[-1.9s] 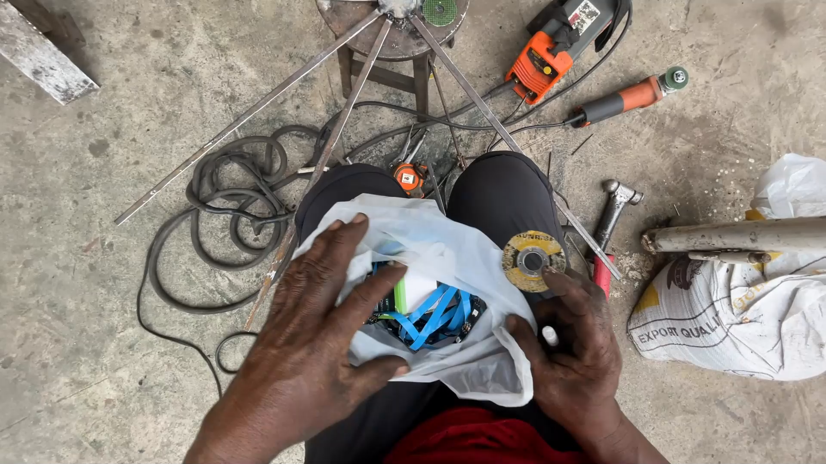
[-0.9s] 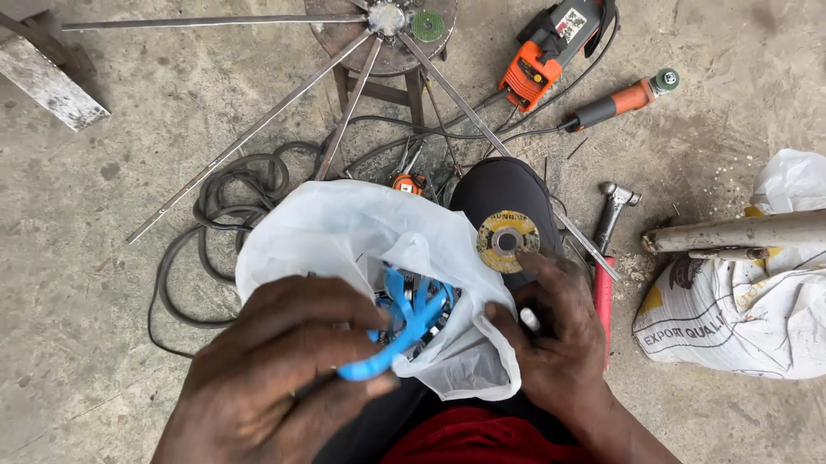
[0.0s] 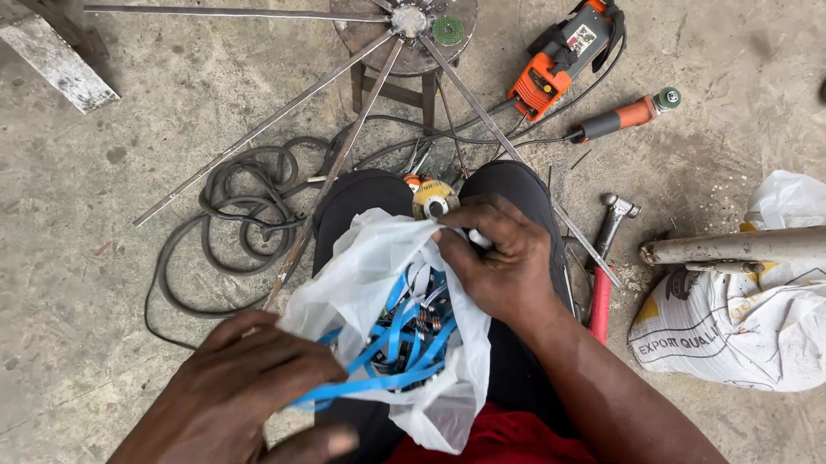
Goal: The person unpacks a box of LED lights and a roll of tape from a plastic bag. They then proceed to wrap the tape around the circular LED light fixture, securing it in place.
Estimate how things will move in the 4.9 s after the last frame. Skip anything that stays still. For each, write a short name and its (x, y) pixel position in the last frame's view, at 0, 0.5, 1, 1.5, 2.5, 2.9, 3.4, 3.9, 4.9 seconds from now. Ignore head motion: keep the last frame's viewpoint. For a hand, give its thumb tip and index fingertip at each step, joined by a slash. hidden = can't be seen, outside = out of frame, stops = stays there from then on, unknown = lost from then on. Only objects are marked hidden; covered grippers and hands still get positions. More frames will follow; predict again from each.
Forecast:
white plastic bag: (391, 322) (396, 289) (405, 302) (427, 306) (439, 282) (465, 289) (424, 292) stops
green LED light box: (407, 273) (407, 273) (407, 273) (424, 288) (459, 276) (476, 275) (413, 248) (419, 262) (237, 248)
blue-backed LED strip: (403, 338) (444, 265) stops
yellow tape roll: (435, 204) (436, 175) (422, 223) (454, 227) (472, 239) (479, 242) (486, 244) (485, 232) (482, 200)
left hand: (351, 435)/(341, 387) (362, 316)/(358, 246) (394, 381)/(378, 238) (420, 336)/(414, 248) (462, 330)/(461, 228) (489, 351)/(464, 211) (385, 260)/(382, 184) (382, 315)/(457, 238) (233, 296)/(183, 226)
right hand: (434, 230)/(443, 226) (434, 214)/(437, 190) (421, 322)/(432, 240) (448, 332)/(462, 242) (448, 317)/(474, 268) (510, 253)/(518, 273) (492, 276)/(492, 260) (431, 276)/(440, 244) (489, 234)/(491, 223)

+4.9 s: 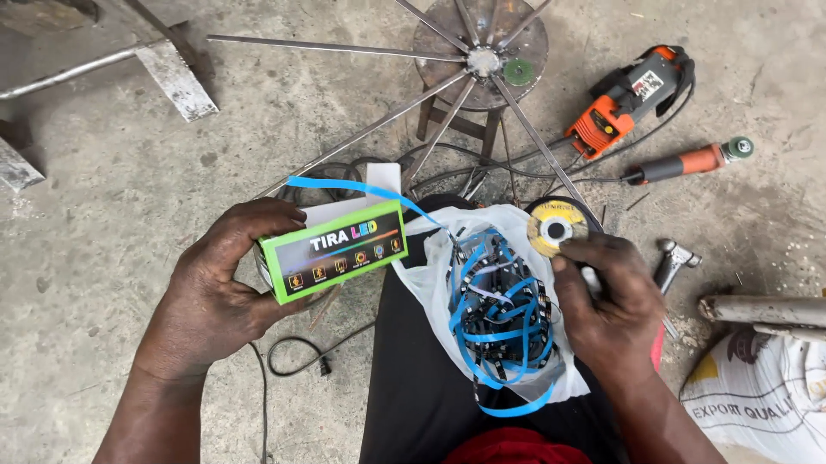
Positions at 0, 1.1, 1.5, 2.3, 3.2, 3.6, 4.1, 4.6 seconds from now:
green LED light box: (333, 249) (271, 232) (295, 235) (358, 225) (389, 185) (376, 137) (375, 121) (470, 99)
yellow tape roll: (556, 229) (390, 295) (392, 302) (396, 317) (418, 277) (420, 275) (477, 204) (510, 126)
left hand: (325, 291)/(300, 225) (224, 230)/(239, 190) (269, 248)/(213, 199) (357, 202)/(346, 206) (398, 145)/(398, 125) (389, 56)/(371, 75) (386, 41)/(375, 61) (490, 17)/(481, 33)
right hand: (560, 262)/(564, 252) (410, 296)/(382, 219) (408, 300)/(388, 219) (413, 297)/(373, 240) (434, 275)/(414, 196) (440, 271)/(414, 212) (502, 211)/(476, 199) (490, 128)/(502, 127)

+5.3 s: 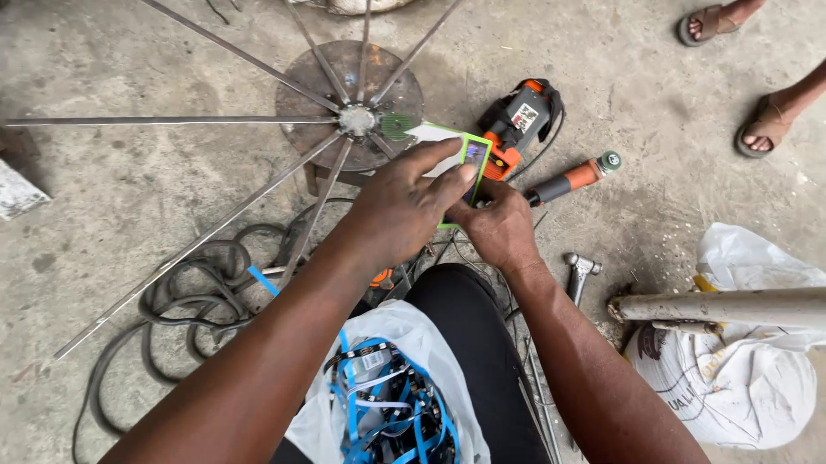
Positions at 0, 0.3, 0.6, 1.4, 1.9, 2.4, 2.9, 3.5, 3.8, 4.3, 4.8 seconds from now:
white plastic bag: (387, 387) (387, 387) (387, 387) (380, 378) (378, 429) (380, 436) (388, 444) (374, 447) (382, 445) outside outside
green LED light box: (458, 174) (541, 208) (560, 236) (531, 243) stops
blue-backed LED strip: (391, 406) (391, 406) (391, 406) (391, 406) (391, 406) (391, 406) (391, 406) (394, 431) (395, 442) outside outside
yellow tape roll: hidden hidden hidden hidden (513, 227) (412, 321) (442, 350) (426, 394) (417, 422) (458, 417) (679, 291)
left hand: (470, 165)/(458, 142) (79, 351)/(86, 359) unknown
right hand: (440, 197)/(465, 204) (526, 221)/(533, 228) (546, 240)/(552, 262) (557, 228)/(574, 257) (521, 235)/(519, 228) (425, 356)/(418, 341) (447, 387)/(449, 374) (445, 453)/(447, 461) outside/(430, 449) outside/(473, 448) (709, 347)/(689, 310)

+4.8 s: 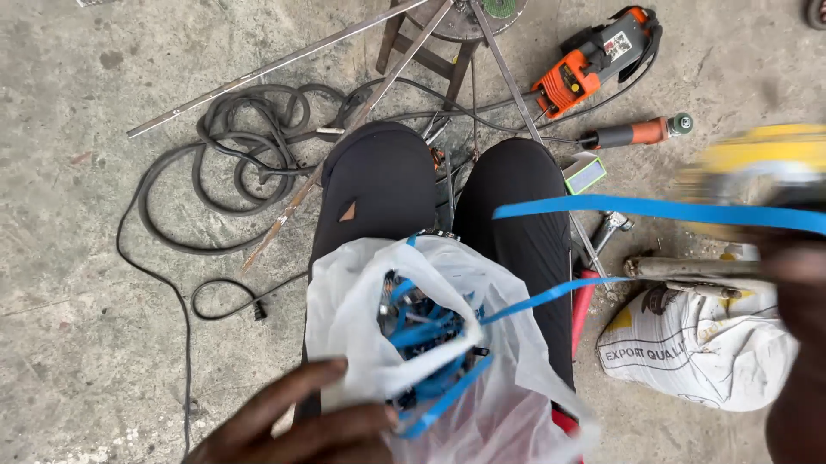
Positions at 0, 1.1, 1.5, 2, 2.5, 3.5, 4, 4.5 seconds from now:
white plastic bag: (432, 348) (350, 319) (348, 326) (346, 327) (344, 324) (401, 180) (438, 48) (447, 36)
blue-backed LED strip: (432, 329) (361, 313) (363, 326) (350, 327) (359, 316) (395, 143) (435, 26) (434, 19)
yellow tape roll: (761, 180) (418, 304) (419, 310) (415, 300) (412, 301) (526, 124) (489, 21) outside
right hand: (770, 234)/(761, 202) (411, 349)/(410, 332) (411, 371)/(409, 334) (401, 364)/(401, 324) (400, 375)/(400, 322) (490, 197)/(502, 162) (473, 111)/(480, 32) (516, 16)/(523, 0)

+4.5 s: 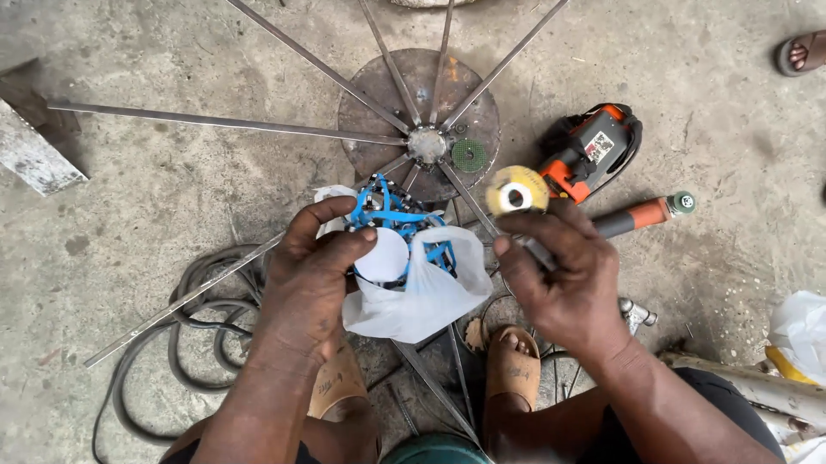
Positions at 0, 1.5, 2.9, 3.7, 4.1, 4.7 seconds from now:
white plastic bag: (413, 281) (434, 285) (389, 358) (483, 321) stops
blue-backed LED strip: (398, 222) (427, 249) (424, 309) (448, 300) (451, 313) (447, 335)
yellow tape roll: (516, 196) (449, 216) (477, 239) (481, 262) (494, 264) (459, 297)
round purple light fixture: (381, 255) hidden (457, 265) (463, 294) (476, 300) (456, 326)
left hand: (372, 238)/(359, 205) (421, 238)/(416, 207) outside/(349, 443) (484, 375)/(422, 302) (439, 346)/(434, 291) (423, 277)/(418, 285)
right hand: (489, 248)/(493, 227) (436, 261)/(439, 240) (473, 282)/(477, 288) (491, 303)/(491, 291) (497, 303)/(498, 298) (480, 324)/(483, 322)

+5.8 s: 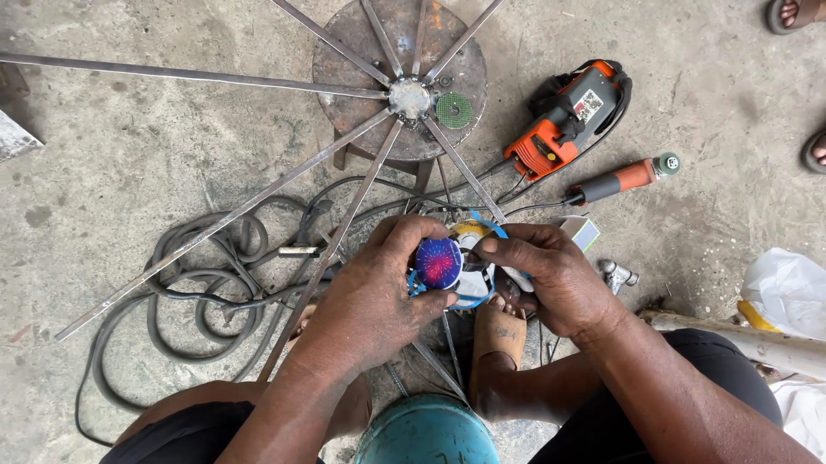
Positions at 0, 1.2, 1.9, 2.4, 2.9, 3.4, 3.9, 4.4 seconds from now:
blue-backed LED strip: (454, 268) (405, 273) (438, 256) (440, 254) (450, 250) (451, 238) (442, 241) (418, 263)
yellow tape roll: (470, 233) (441, 295) (456, 299) (467, 301) hidden hidden hidden (428, 306)
round purple light fixture: (438, 263) (407, 249) (427, 254) (452, 242) (467, 244) (466, 252) (453, 255) (429, 263)
left hand: (449, 301)/(443, 235) (415, 290)/(411, 222) (429, 296)/(431, 227) (437, 253)/(443, 204) (408, 242)/(417, 245) (431, 256)/(413, 226) (425, 252)/(424, 227) (408, 245)/(400, 244)
right hand: (484, 243)/(484, 264) (479, 310)/(424, 280) (478, 275)/(449, 221) (460, 267)/(459, 222) (477, 265)/(477, 220) (475, 272)/(473, 236) (460, 277)/(459, 251) (446, 307)/(440, 266)

